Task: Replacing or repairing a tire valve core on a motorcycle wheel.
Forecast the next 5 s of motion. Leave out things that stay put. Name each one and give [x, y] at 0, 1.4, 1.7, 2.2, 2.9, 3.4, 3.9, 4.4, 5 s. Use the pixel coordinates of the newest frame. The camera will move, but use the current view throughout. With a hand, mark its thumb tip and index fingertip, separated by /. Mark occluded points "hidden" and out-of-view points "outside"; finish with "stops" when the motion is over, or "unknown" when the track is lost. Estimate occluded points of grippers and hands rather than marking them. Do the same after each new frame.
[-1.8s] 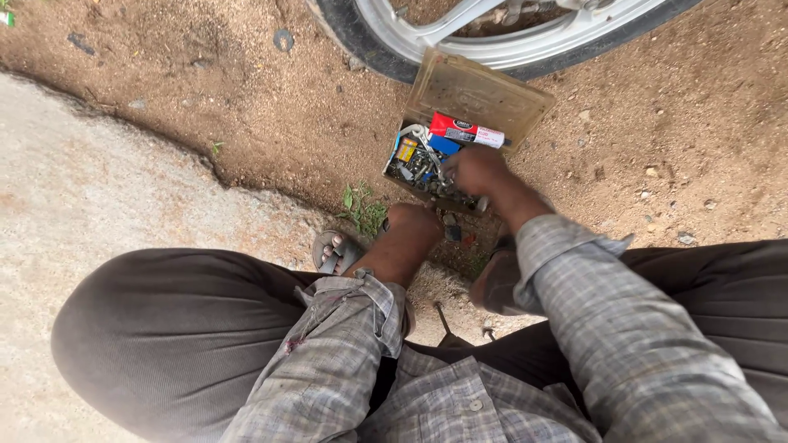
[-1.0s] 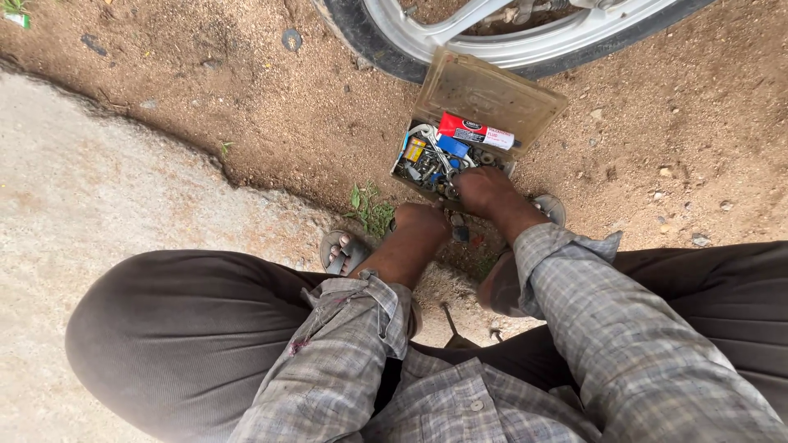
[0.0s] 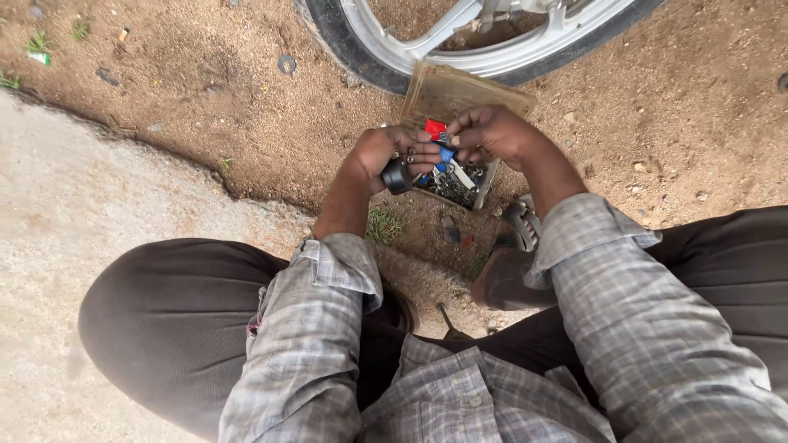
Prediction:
black tape roll: [396, 177] [394, 196] hidden hidden hidden hidden hidden hidden hidden
left hand: [412, 136]/[428, 138] [422, 164]/[416, 168] [428, 213]/[422, 207] [420, 230]/[416, 221] [419, 234]/[416, 224] [421, 232]/[419, 221] [420, 232]/[417, 223] [424, 238]/[421, 224] [427, 237]/[421, 222]
right hand: [455, 140]/[452, 134] [469, 174]/[463, 170] [463, 190]/[462, 193] [462, 165]/[454, 163] [444, 175]/[441, 167] [458, 181]/[449, 165] [443, 196]/[415, 165] [472, 191]/[448, 178] [465, 196]/[468, 201]

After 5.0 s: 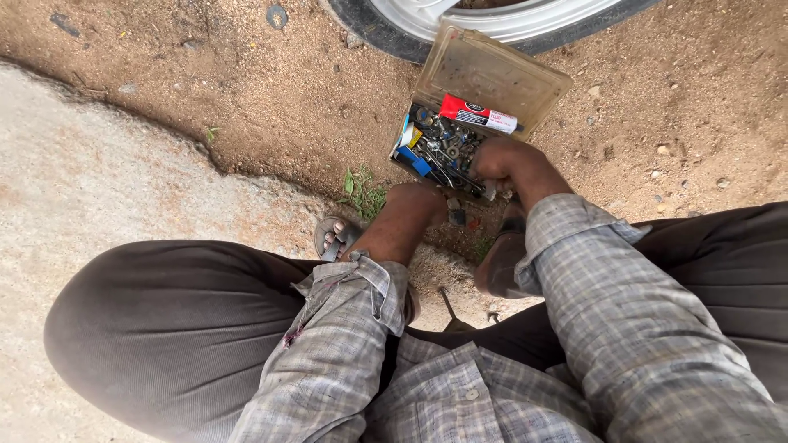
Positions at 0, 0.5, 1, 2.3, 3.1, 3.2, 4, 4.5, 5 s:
small metal valve nut: hidden hidden hidden hidden hidden [428, 147] outside outside outside
left hand: [432, 217]/[426, 198] [430, 216]/[425, 201] [432, 216]/[432, 198] [431, 215]/[429, 201] [429, 181]/[423, 176] [432, 216]/[426, 210] [472, 221]/[470, 200] [471, 214]/[466, 197] [472, 223]/[467, 202]
right hand: [475, 171]/[477, 176] [476, 159]/[473, 153] [452, 153]/[449, 144] [458, 154]/[455, 144] [443, 173]/[451, 163] [431, 157]/[430, 151] outside outside outside

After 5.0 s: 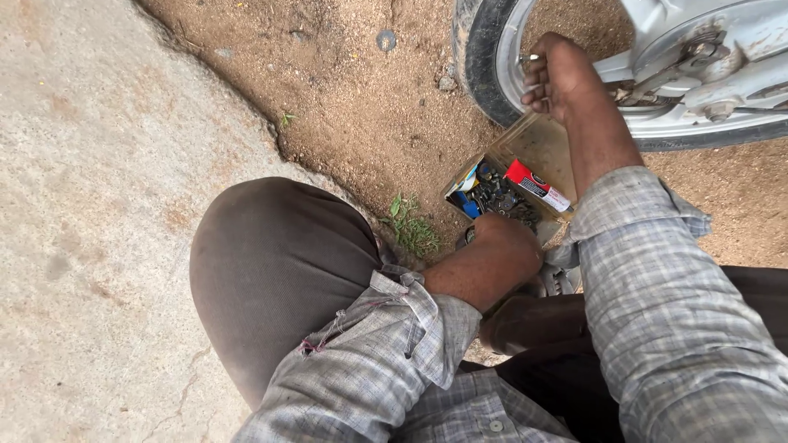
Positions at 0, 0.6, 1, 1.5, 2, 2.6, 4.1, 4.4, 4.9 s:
small metal valve nut: [529, 58] [529, 60] [529, 60] [527, 60] [530, 57] [530, 61] [516, 67] [502, 78] [512, 70]
left hand: [525, 283]/[520, 262] [528, 284]/[518, 262] [535, 290]/[517, 265] [511, 286]/[515, 266] [512, 281]/[511, 264] [513, 279]/[510, 262] [492, 261]/[483, 252] [506, 271]/[495, 257] [502, 272]/[500, 260]
right hand: [540, 48]/[533, 68] [535, 50]/[531, 69] [536, 42]/[531, 77] [532, 50]/[528, 71] [550, 21]/[533, 75] [535, 50]/[536, 68] [538, 48]/[515, 87] [511, 57]/[506, 90] [521, 77]/[518, 62]

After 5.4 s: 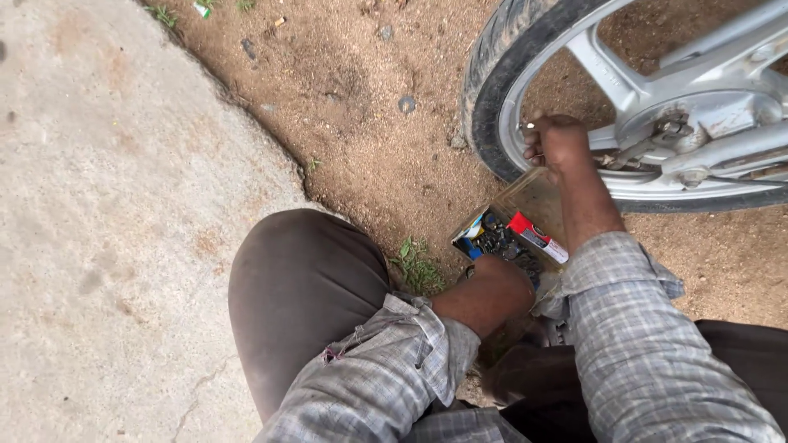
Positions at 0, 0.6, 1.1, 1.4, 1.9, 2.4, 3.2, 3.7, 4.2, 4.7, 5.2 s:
black tape roll: [468, 272] [466, 271] [464, 267] hidden hidden hidden hidden hidden [459, 237] [498, 256] [480, 252]
few small metal nuts: hidden hidden hidden hidden hidden hidden hidden hidden hidden [530, 244] [504, 236]
left hand: [514, 305]/[513, 294] [513, 304]/[510, 291] [509, 301]/[507, 291] [508, 307]/[503, 293] [512, 291]/[500, 293] [493, 329]/[479, 330] [505, 310]/[498, 313] [499, 222]/[492, 216] [481, 215]/[476, 221] [532, 234]/[543, 239] [504, 231]/[512, 229]
right hand: [535, 119]/[531, 124] [534, 121]/[531, 116] [537, 116]/[522, 130] [528, 148]/[520, 152] [585, 169]/[589, 179] [557, 135]/[563, 127] [557, 170]/[569, 163] [551, 235]/[549, 228] [573, 251]/[572, 251] stops

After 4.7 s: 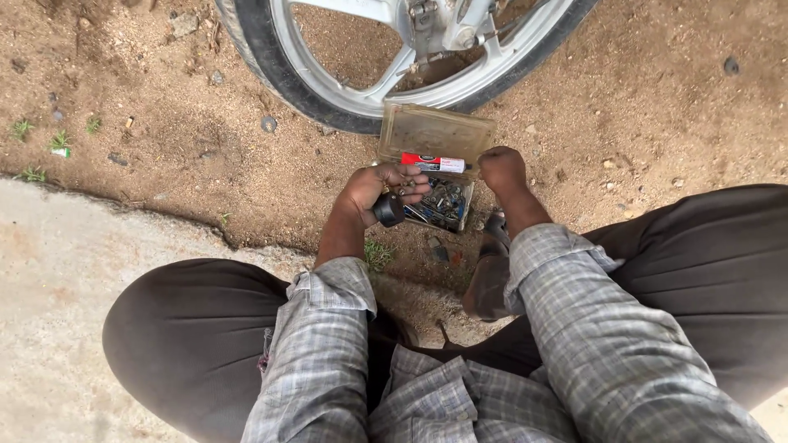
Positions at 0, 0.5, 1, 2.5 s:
translucent plastic parts box with hinged lid: [433, 166] [433, 166] [431, 171] [419, 203]
black tape roll: [388, 210] [385, 214] [367, 215] [395, 246]
left hand: [400, 175]/[418, 172] [392, 184]/[402, 177] [362, 180]/[368, 180] [405, 211]/[401, 219]
right hand: [481, 158]/[481, 159] [481, 161]/[482, 163] [496, 146]/[492, 149] [420, 198]/[435, 175]

